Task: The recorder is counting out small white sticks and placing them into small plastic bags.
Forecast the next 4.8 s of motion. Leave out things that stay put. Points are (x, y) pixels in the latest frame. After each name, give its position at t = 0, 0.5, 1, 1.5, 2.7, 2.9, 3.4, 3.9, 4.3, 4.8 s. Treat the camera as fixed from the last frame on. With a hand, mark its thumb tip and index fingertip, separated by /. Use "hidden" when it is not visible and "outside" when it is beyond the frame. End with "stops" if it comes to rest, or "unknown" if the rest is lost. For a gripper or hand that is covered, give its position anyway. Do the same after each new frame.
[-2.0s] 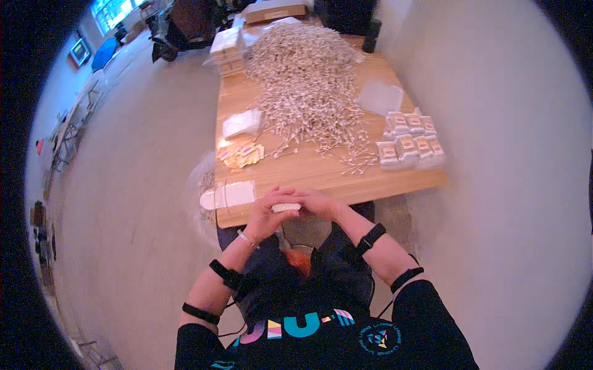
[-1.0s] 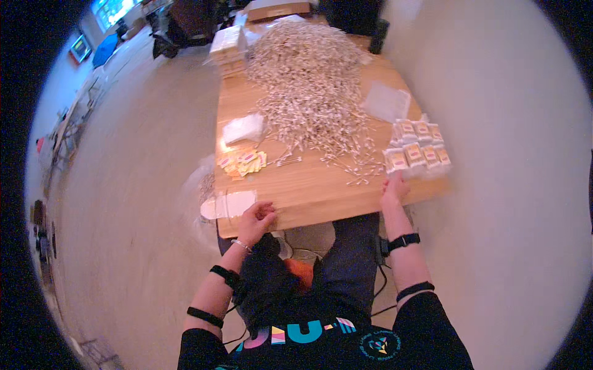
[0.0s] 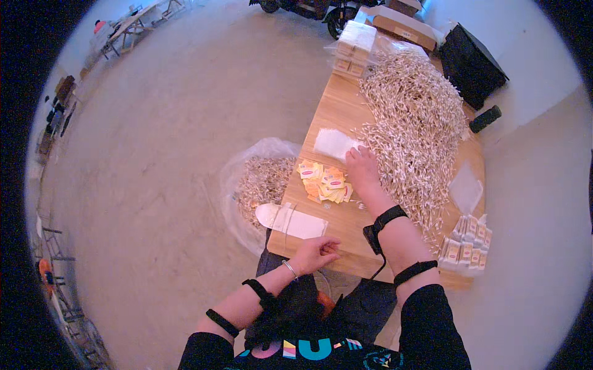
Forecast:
small clear plastic bag: hidden (337, 143) (307, 205) (276, 201) (265, 201) (263, 194) (254, 191) (247, 193) (242, 199) (255, 208)
left hand: (337, 256)/(337, 243) (337, 254)/(337, 241) (301, 206)/(309, 206) (281, 206)/(288, 207) (256, 207)/(250, 203) (262, 206)/(255, 202) (256, 206)/(245, 202) (255, 207)/(247, 209) (249, 203)/(254, 210) (269, 215)/(271, 219)
right hand: (351, 163)/(350, 155) (350, 156)/(353, 156) (313, 217)/(313, 212) (297, 205)/(296, 206) (275, 205)/(280, 205) (273, 208)/(277, 208) (269, 204)/(273, 203) (268, 197)/(272, 197) (264, 199)/(267, 197) (278, 199)/(280, 198)

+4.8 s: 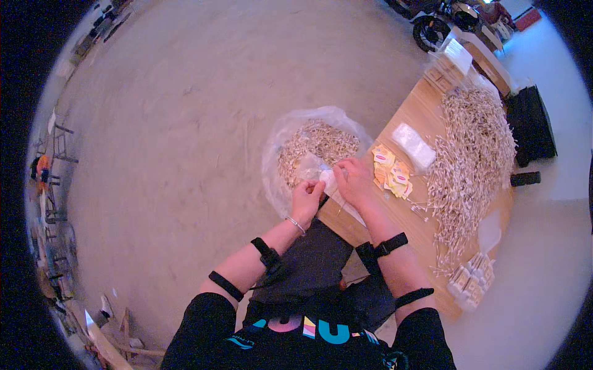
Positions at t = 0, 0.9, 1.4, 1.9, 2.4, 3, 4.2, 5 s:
left hand: (323, 182)/(322, 187) (316, 176)/(300, 164) (390, 231)/(405, 215) (403, 221)/(412, 208) (393, 218)/(398, 214) (390, 222)/(393, 219) (393, 229)/(397, 225) (395, 234)/(402, 223)
right hand: (341, 171)/(342, 170) (390, 202)/(408, 194) (424, 235)/(435, 231) (432, 230)/(442, 223) (423, 239)/(435, 231) (425, 233)/(426, 230) (416, 241)/(420, 238) (413, 236)/(415, 232)

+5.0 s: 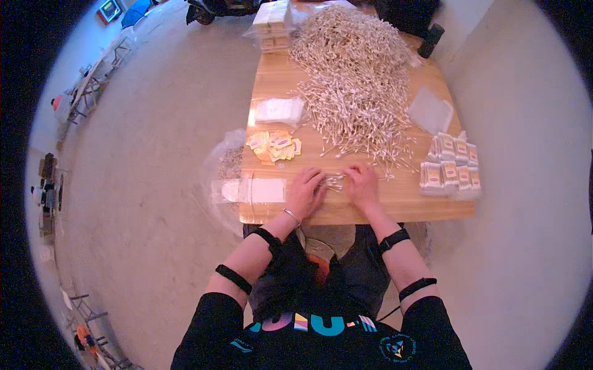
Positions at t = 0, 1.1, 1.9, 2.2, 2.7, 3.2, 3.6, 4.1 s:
bunch of white cotton swabs: (333, 182) (331, 184) (333, 186) (333, 177) (325, 185) (316, 183) (326, 186) (323, 187)
left hand: (324, 188)/(322, 175) (328, 194)/(325, 172) (338, 203)/(331, 176) (346, 195)/(332, 164) (308, 176)/(300, 161) (307, 176)/(306, 162) (339, 211)/(324, 175) (327, 195)/(315, 169)
right hand: (348, 177)/(346, 172) (352, 174)/(351, 164) (356, 170)/(355, 162) (353, 172)/(352, 163) (342, 172)/(347, 158) (323, 189)/(326, 168) (351, 179)/(357, 159) (347, 181)/(352, 160)

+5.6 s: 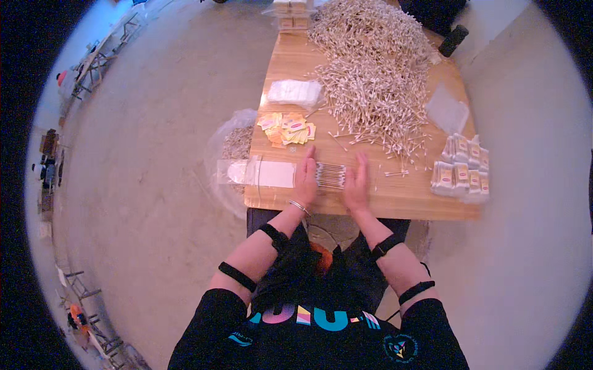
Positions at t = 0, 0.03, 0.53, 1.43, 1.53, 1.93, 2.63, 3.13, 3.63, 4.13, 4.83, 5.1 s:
left hand: (310, 157)/(311, 147) (311, 159)/(312, 149) (314, 161)/(315, 149) (309, 159)/(314, 150) (308, 159)/(313, 151) (322, 199)/(321, 179) (324, 206)/(324, 184) (326, 205)/(323, 180) (328, 202)/(322, 177) (329, 198)/(321, 174) (326, 190)/(320, 169) (321, 189)/(318, 167)
right hand: (348, 168)/(358, 153) (346, 168)/(354, 153) (330, 188)/(343, 163) (319, 191)/(333, 164) (319, 191)/(333, 164) (322, 193)/(334, 161) (323, 195)/(333, 161) (324, 196)/(333, 162) (322, 195)/(333, 161) (324, 194)/(334, 161) (323, 189)/(334, 160) (320, 193)/(334, 160)

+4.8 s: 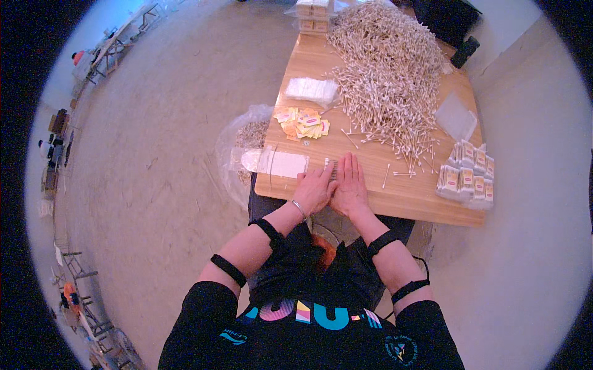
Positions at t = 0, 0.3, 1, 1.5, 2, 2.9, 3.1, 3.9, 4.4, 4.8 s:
bunch of white cotton swabs: (335, 169) (335, 170) (333, 173) (332, 173) (330, 173) (324, 171) (309, 169) (289, 163) (273, 160) (269, 162)
left hand: (335, 185)/(331, 165) (330, 184)/(328, 163) (329, 160)/(325, 157) (329, 158)/(324, 155) (328, 152)/(323, 150) (314, 159)/(320, 153) (300, 152)/(306, 145) (283, 154)/(289, 147) (259, 173)/(262, 148) (260, 175)/(263, 150)
right hand: (332, 185)/(344, 157) (329, 188)/(344, 157) (320, 193)/(343, 159) (316, 193)/(343, 159) (317, 193)/(342, 160) (317, 185)/(333, 161) (307, 178)/(322, 156) (284, 183)/(298, 156) (270, 175)/(289, 149) (263, 181)/(280, 152)

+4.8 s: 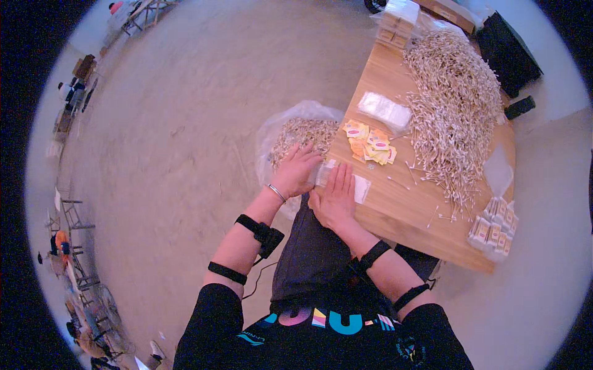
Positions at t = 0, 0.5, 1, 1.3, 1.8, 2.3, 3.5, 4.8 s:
small clear plastic bag: (313, 172) (301, 170) (318, 172) (318, 172) (317, 171) (319, 172) (309, 168) (309, 168)
bunch of white cotton swabs: (327, 175) (305, 170) (318, 172) (318, 172) (316, 171) (318, 172) (311, 169) (311, 169)
yellow paper label: hidden hidden (384, 143) (391, 147) (338, 172) (323, 172) (313, 170) (313, 170)
bunch of white cotton swabs: hidden hidden hidden hidden hidden hidden (432, 194) (408, 193)
left hand: (310, 183)/(320, 159) (300, 166)/(288, 147) (312, 159)/(305, 168) (310, 159)/(304, 165) (312, 158)/(306, 164) (314, 157)/(309, 161) (406, 207)/(407, 202) (396, 178)/(396, 166)
right hand: (313, 191)/(338, 166) (299, 181)/(326, 156) (381, 145)/(391, 143) (393, 145)/(394, 145) (348, 168)/(349, 168) (328, 166)/(329, 161) (431, 199)/(439, 194) (417, 210)/(429, 203)

